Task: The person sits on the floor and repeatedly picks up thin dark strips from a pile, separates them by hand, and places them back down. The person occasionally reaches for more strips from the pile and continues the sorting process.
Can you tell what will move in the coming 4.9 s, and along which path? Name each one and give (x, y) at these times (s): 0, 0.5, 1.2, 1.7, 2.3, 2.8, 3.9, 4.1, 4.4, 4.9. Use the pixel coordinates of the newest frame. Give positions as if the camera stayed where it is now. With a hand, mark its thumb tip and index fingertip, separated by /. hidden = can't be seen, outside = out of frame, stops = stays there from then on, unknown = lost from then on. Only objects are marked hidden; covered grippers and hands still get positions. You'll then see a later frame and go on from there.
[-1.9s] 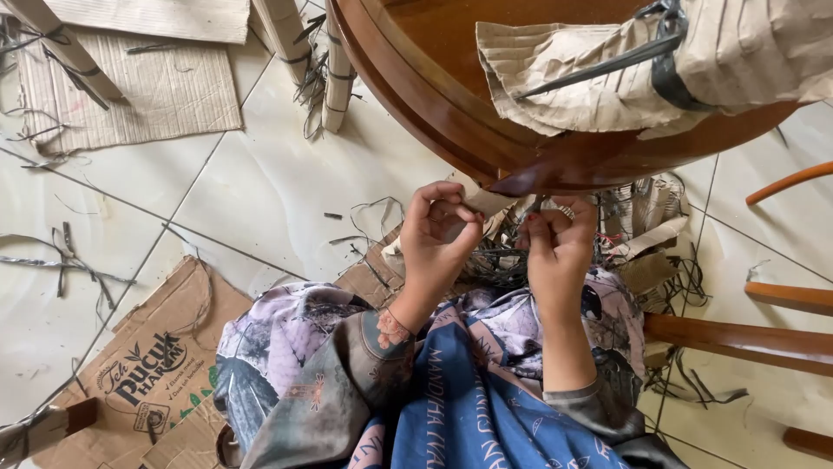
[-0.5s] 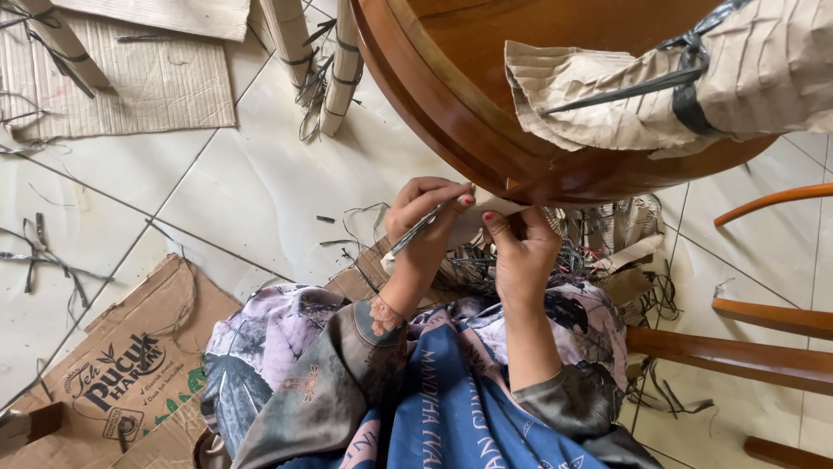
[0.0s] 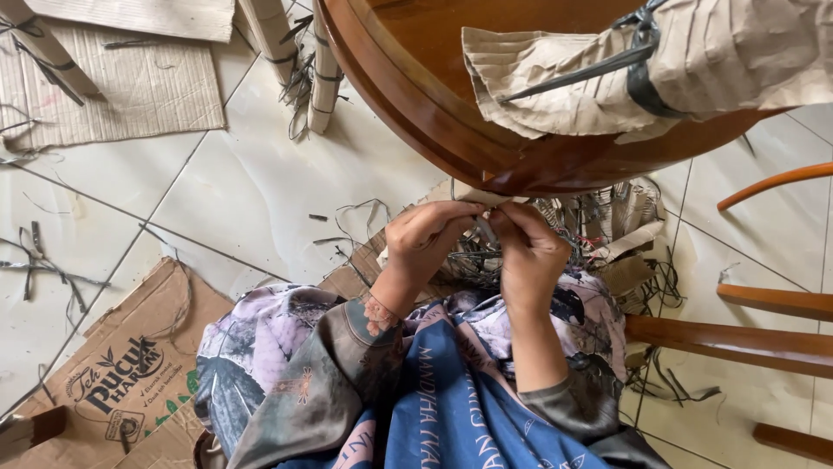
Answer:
dark grey raffia strip: (485, 228) (485, 234) (481, 217) (482, 214) (463, 201) (460, 211) (464, 197) (460, 201) (462, 200) (457, 205)
left hand: (473, 213)/(477, 201) (480, 226)/(491, 223) (486, 214)/(484, 212) (477, 207)/(467, 219) (487, 214)/(485, 212) (448, 215)/(455, 221) (439, 175)/(449, 182) (471, 212)/(461, 195) (468, 203)/(468, 204) (464, 207)/(473, 212)
right hand: (488, 210)/(490, 204) (461, 253)/(470, 244) (488, 222)/(483, 223) (497, 216)/(486, 222) (497, 215)/(485, 221) (489, 223)/(483, 221) (487, 222)/(494, 231) stops

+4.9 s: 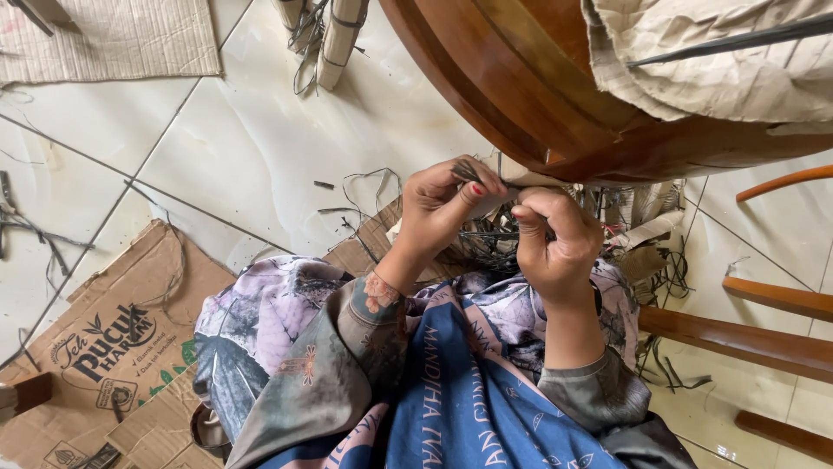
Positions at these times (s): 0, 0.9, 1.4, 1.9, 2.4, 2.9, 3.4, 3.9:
dark grey raffia strip: (484, 180) (484, 167) (495, 165) (492, 169) (497, 174) (492, 177) (503, 176) (503, 176)
left hand: (493, 183)/(501, 189) (500, 189)/(498, 189) (488, 198)/(477, 147) (480, 181)/(438, 137) (484, 196)/(451, 136) (476, 191)/(475, 175) (451, 177)/(449, 150) (413, 252)/(399, 240)
right hand: (515, 199)/(517, 208) (487, 195)/(497, 193) (509, 180)/(503, 181) (495, 185)/(493, 183) (494, 190)/(492, 194) (488, 192)/(493, 198) (551, 212)/(555, 205) (480, 257)/(479, 244)

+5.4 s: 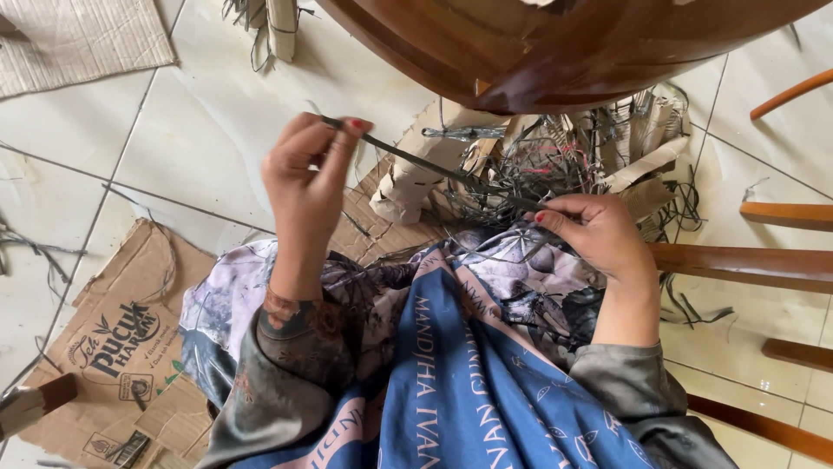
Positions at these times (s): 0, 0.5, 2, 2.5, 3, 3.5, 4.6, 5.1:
dark grey raffia strip: (423, 163) (359, 149) hidden hidden hidden hidden hidden hidden
dark grey raffia strip: hidden hidden (464, 153) (465, 193) (451, 181) (418, 103) (438, 204) (446, 197)
left hand: (357, 120)/(368, 123) (339, 124)/(349, 137) (407, 239)/(403, 220) (486, 220)/(482, 172) (396, 165)/(398, 158) (416, 147)/(387, 104) (427, 200)/(420, 193) (447, 190)/(447, 183)
right hand: (539, 216)/(539, 213) (535, 194)/(538, 172) (475, 150)/(475, 148) (479, 192)/(470, 184) (568, 200)/(567, 198) (492, 145)/(481, 124) (460, 177)/(458, 178) (450, 198)/(444, 198)

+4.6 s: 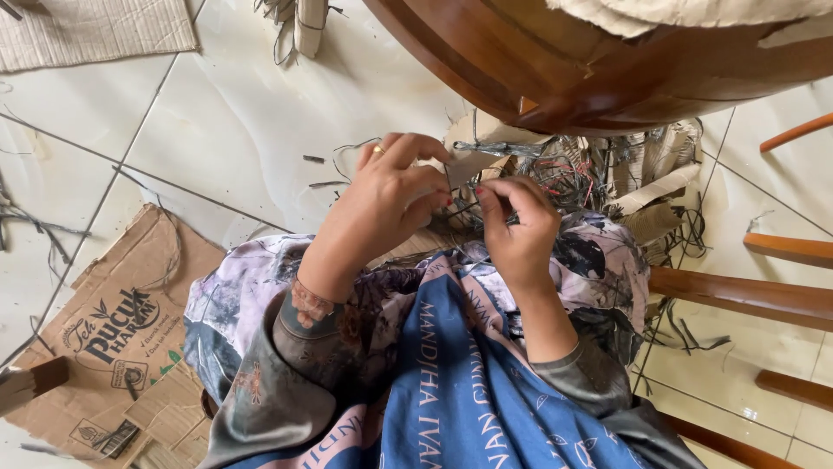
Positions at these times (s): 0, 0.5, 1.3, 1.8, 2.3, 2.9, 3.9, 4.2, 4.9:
dark grey raffia strip: (457, 207) (467, 201) (456, 180) (455, 172) (456, 191) (454, 190) (454, 211) (449, 212) (439, 168)
left hand: (448, 202)/(442, 195) (469, 194)/(469, 188) (441, 175)/(446, 177) (424, 187)/(436, 194) (441, 191)/(446, 192) (445, 174)/(441, 172) (455, 183)/(454, 182) (454, 186)/(453, 185) (427, 132)/(428, 136)
right hand: (480, 182)/(478, 183) (472, 202)/(465, 202) (459, 175)/(469, 178) (465, 187)/(463, 186) (479, 188)/(452, 208) (466, 220)/(441, 222) (440, 255)/(433, 250) (501, 229)/(508, 188) (433, 203)/(429, 217)

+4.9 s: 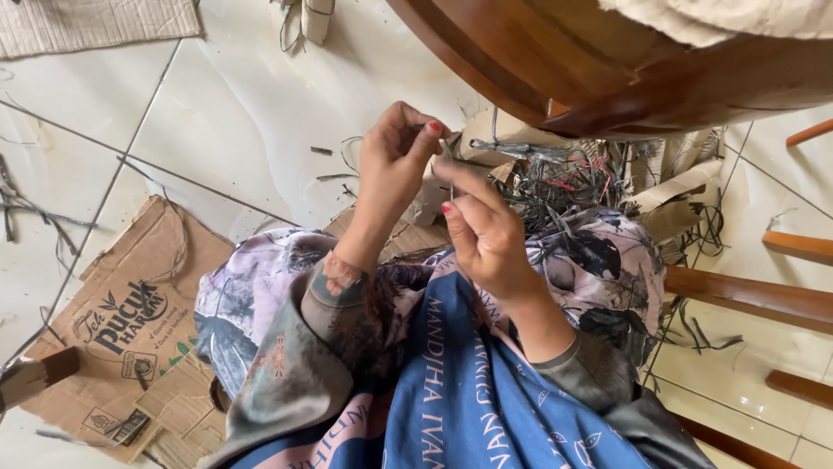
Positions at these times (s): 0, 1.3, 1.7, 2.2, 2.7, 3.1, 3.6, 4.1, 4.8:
dark grey raffia strip: (449, 163) (464, 154) (461, 162) (481, 178) (458, 153) (473, 164) (465, 133) (466, 147) (462, 138)
left hand: (437, 124)/(438, 129) (441, 126)/(437, 121) (467, 160)/(460, 150) (469, 156)/(467, 157) (465, 165)/(462, 175) (461, 170)/(462, 173) (456, 157)/(456, 160) (458, 160)/(448, 164) (453, 177)/(434, 107)
right hand: (444, 199)/(438, 213) (477, 158)/(519, 209) (474, 153)/(514, 209) (475, 185)/(517, 236) (415, 183)/(454, 223) (464, 185)/(499, 168) (465, 169)/(463, 166) (458, 170)/(470, 168) (472, 161)/(466, 160)

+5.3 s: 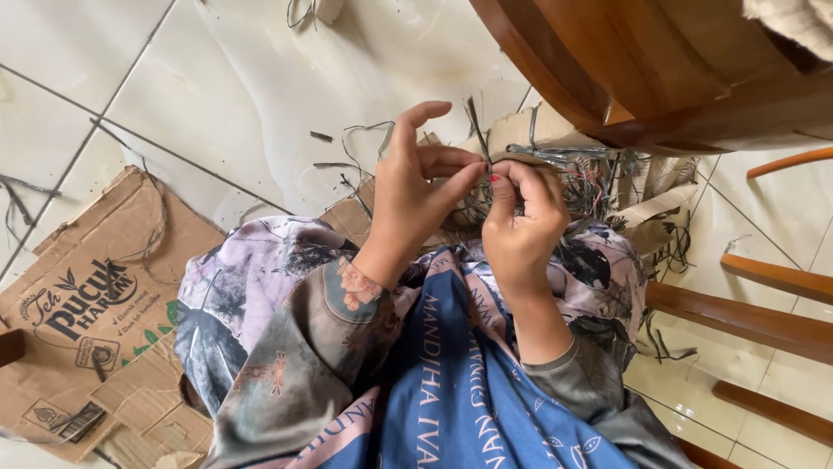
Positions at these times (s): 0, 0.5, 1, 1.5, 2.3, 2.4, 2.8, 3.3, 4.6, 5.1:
dark grey raffia strip: (484, 149) (486, 147) (485, 160) (492, 174) (467, 149) (467, 149) (467, 149) (467, 149) hidden hidden
left hand: (478, 169)/(444, 102) (473, 174)/(451, 140) (470, 185)/(465, 165) (468, 141)/(461, 128) (433, 183)/(427, 130) (436, 185)/(429, 136) (440, 188)/(428, 139) (418, 184)/(410, 128) (485, 195)/(505, 175) (466, 156)/(495, 140)
right hand: (496, 167)/(491, 170) (481, 173)/(480, 173) (486, 181)/(494, 195) (498, 187)/(524, 234) (400, 174)/(445, 141) (398, 174)/(442, 141) (401, 176)/(436, 149) (445, 205)/(460, 173) (466, 213)/(460, 201) (456, 216)/(456, 211)

